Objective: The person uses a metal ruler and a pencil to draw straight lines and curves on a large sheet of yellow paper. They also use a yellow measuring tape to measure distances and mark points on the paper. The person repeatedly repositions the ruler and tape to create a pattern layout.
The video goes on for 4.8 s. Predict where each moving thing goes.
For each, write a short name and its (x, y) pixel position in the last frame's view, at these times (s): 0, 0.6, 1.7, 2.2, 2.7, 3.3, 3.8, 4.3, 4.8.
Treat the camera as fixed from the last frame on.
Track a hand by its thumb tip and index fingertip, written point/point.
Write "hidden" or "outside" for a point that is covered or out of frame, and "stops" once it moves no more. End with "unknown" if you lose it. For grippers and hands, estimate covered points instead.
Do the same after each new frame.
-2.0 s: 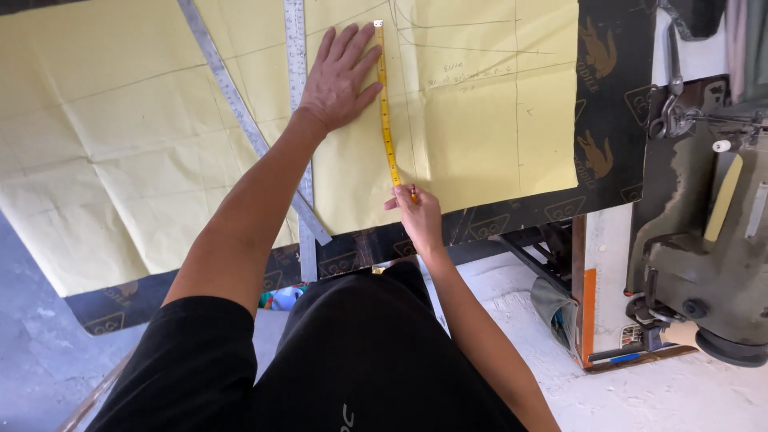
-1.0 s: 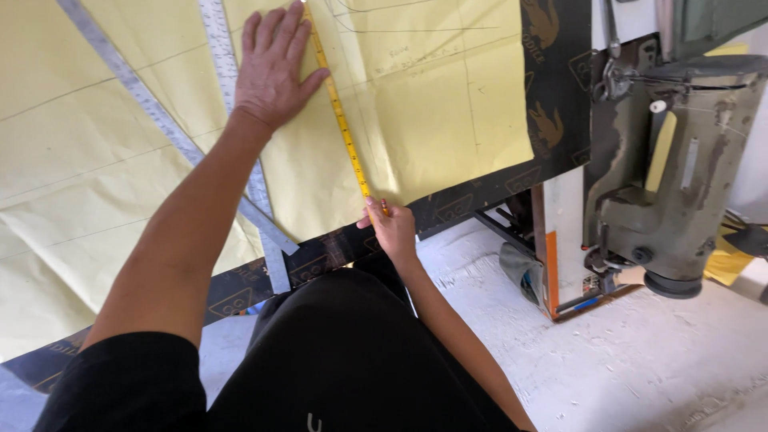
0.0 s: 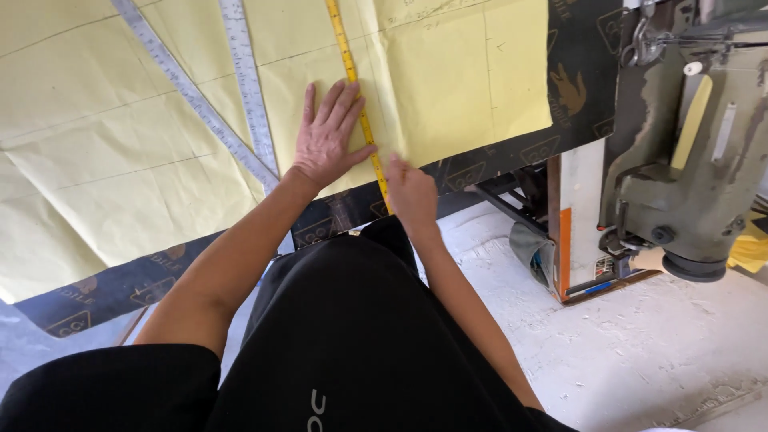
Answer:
yellow measuring tape: (359, 106) (360, 117) (374, 103) (457, 217) (585, 222) (573, 223) (560, 261) stops
curved metal ruler: (186, 86) (186, 86) (186, 86) (186, 86) (186, 86) (186, 86) (186, 86) (98, 101) (126, 85)
L-shaped metal square ruler: (242, 54) (242, 54) (242, 54) (242, 54) (242, 54) (242, 54) (242, 54) (242, 54) (219, 23)
orange pencil: (391, 152) (391, 120) (392, 191) (504, 262) (630, 193) (626, 244) (355, 184) (286, 133) (336, 124)
left hand: (377, 146)/(363, 98) (378, 145)/(362, 95) (384, 150)/(373, 135) (411, 171)/(397, 163) (464, 233)/(467, 215) (279, 176)/(234, 181) (254, 183)/(233, 181) (218, 211)/(199, 203) (245, 196)/(232, 185)
right hand: (397, 158)/(382, 182) (376, 116)/(370, 112) (378, 192)/(394, 173) (484, 255)/(482, 260) (630, 194)/(628, 184) (625, 237)/(625, 233) (346, 186)/(346, 177) (276, 158)/(289, 137) (260, 173)/(276, 137)

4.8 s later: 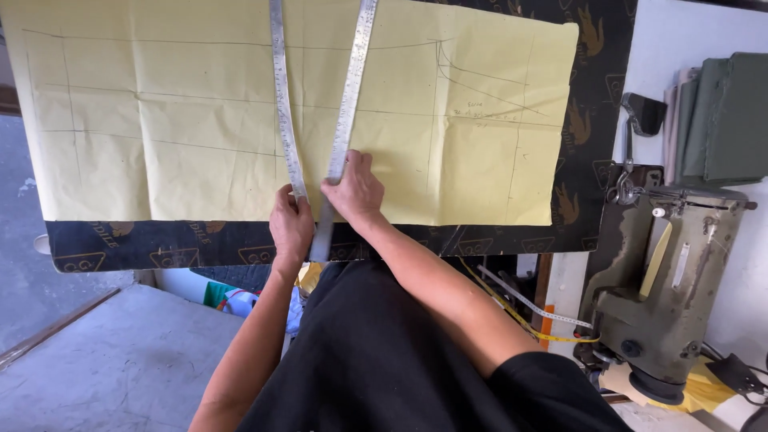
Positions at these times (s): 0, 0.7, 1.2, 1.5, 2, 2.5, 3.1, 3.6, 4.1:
curved metal ruler: (281, 84) (274, 65) (258, 94) (292, 153) (339, 163) (354, 180) (360, 172) (360, 167) (366, 173)
L-shaped metal square ruler: (355, 72) (420, 58) (626, 74) (608, 192) (621, 66) stops
orange pencil: (402, 165) (462, 172) (625, 199) (575, 179) (493, 145) (490, 160) (500, 187) (494, 175) (496, 167)
left hand: (302, 199)/(294, 187) (305, 189)/(287, 184) (337, 197)/(342, 190) (397, 204)/(408, 197) (392, 181)/(353, 163) (412, 183)/(357, 174) (392, 171)/(327, 165) (395, 171)/(331, 161) (390, 176)/(329, 164)
right hand: (329, 181)/(352, 160) (442, 180)/(449, 170) (598, 192)/(624, 192) (594, 188)/(613, 190) (497, 134)/(482, 145) (486, 151)/(472, 162) (492, 180)/(488, 191) (489, 168)/(480, 180) (491, 158)/(481, 172)

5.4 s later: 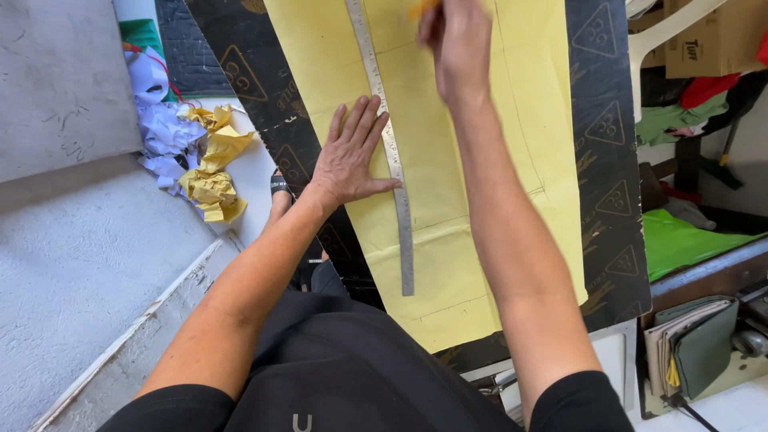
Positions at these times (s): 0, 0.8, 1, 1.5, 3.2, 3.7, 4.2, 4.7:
curved metal ruler: (383, 120) (387, 146) (386, 134) (388, 145) (379, 171) (395, 219) (398, 234) (402, 234)
orange pencil: hidden hidden (394, 45) hidden (466, 312) (479, 306) (465, 297) (451, 299)
left hand: (403, 185)/(387, 111) (403, 184)/(383, 112) (400, 184)/(384, 111) (399, 186)/(382, 113) (401, 161)/(368, 129) (395, 249)/(397, 259) (415, 271)/(400, 215) (415, 261)/(400, 208)

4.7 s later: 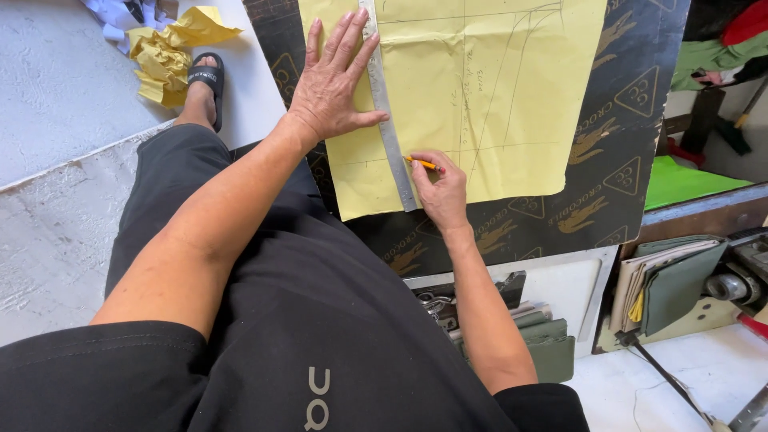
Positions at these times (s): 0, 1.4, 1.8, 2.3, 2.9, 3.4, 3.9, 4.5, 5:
curved metal ruler: (377, 74) (371, 24) (369, 15) (367, 26) (369, 33) (372, 34) (336, 62) (345, 66) (345, 63)
orange pencil: (424, 164) outside outside outside (396, 25) (426, 111) (438, 130) (384, 184) (388, 181)
left hand: (389, 118)/(379, 32) (376, 57)/outside (370, 52)/outside (369, 53)/outside (372, 58)/outside (384, 67)/outside (352, 140)/(347, 61) (359, 141)/(352, 53) (355, 146)/(349, 59)
right hand: (414, 161)/(409, 159) outside outside outside (384, 20)/(376, 16) (417, 108)/(409, 103) (431, 124)/(426, 116) (375, 181)/(370, 175) (377, 177)/(372, 172)

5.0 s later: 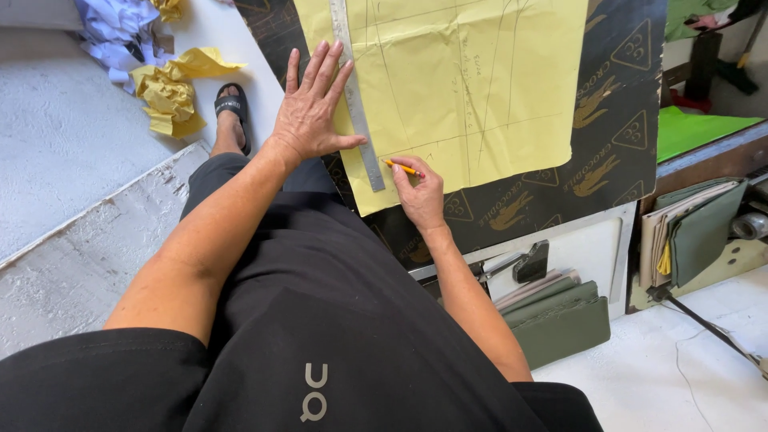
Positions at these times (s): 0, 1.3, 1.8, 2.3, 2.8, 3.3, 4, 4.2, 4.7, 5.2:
curved metal ruler: (347, 66) (332, 9) outside (483, 179) (478, 205) (505, 220) stops
L-shaped metal square ruler: (570, 226) (570, 226) (570, 226) (570, 226) (570, 226) (570, 226) (511, 268) (538, 270) (563, 261) (546, 220)
orange pencil: (404, 169) hidden (367, 175) (356, 231) (383, 243) (353, 282) (432, 272) (437, 268) (450, 274) hidden
left hand: (368, 142)/(351, 61) (364, 138)/(347, 59) outside outside outside (355, 118)/(390, 105) (369, 132)/(400, 116) (368, 127)/(400, 111) (372, 111)/(406, 100) (413, 29)/(446, 3)
right hand: (394, 167)/(388, 163) outside (355, 175)/(374, 165) (353, 214)/(355, 225) (380, 228)/(383, 239) (360, 275)/(364, 278) (422, 257)/(425, 270) (431, 257)/(436, 269) (448, 258)/(443, 270) (341, 206)/(327, 200)

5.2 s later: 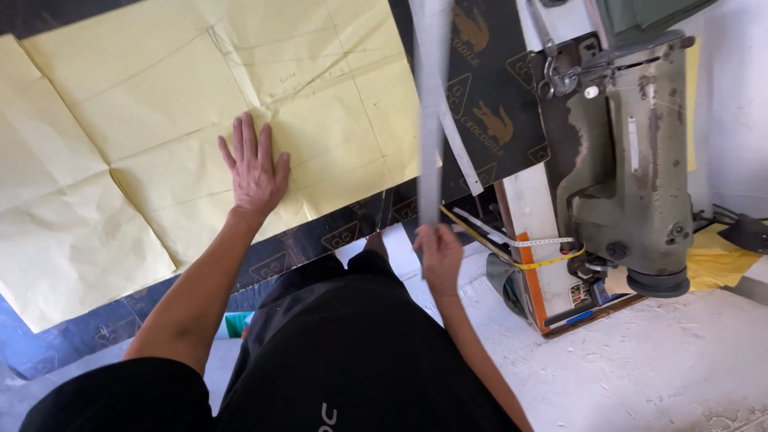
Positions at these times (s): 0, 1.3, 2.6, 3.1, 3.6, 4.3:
L-shaped metal square ruler: (433, 66) (366, 97) (370, 115) (371, 116) (356, 110) (397, 102)
orange pencil: hidden (391, 60) hidden (391, 111) (427, 151) (471, 199)
left hand: (291, 153)/(272, 126) (372, 130)/(364, 82) (373, 135)/(361, 83) (375, 136)/(363, 83) (363, 122)/(350, 100) (342, 153)/(329, 119)
right hand: (423, 227)/(417, 238) (385, 57)/(380, 52) (383, 64)/(386, 72) (382, 103)/(384, 120) (397, 261)/(387, 268) (487, 183)/(468, 182)

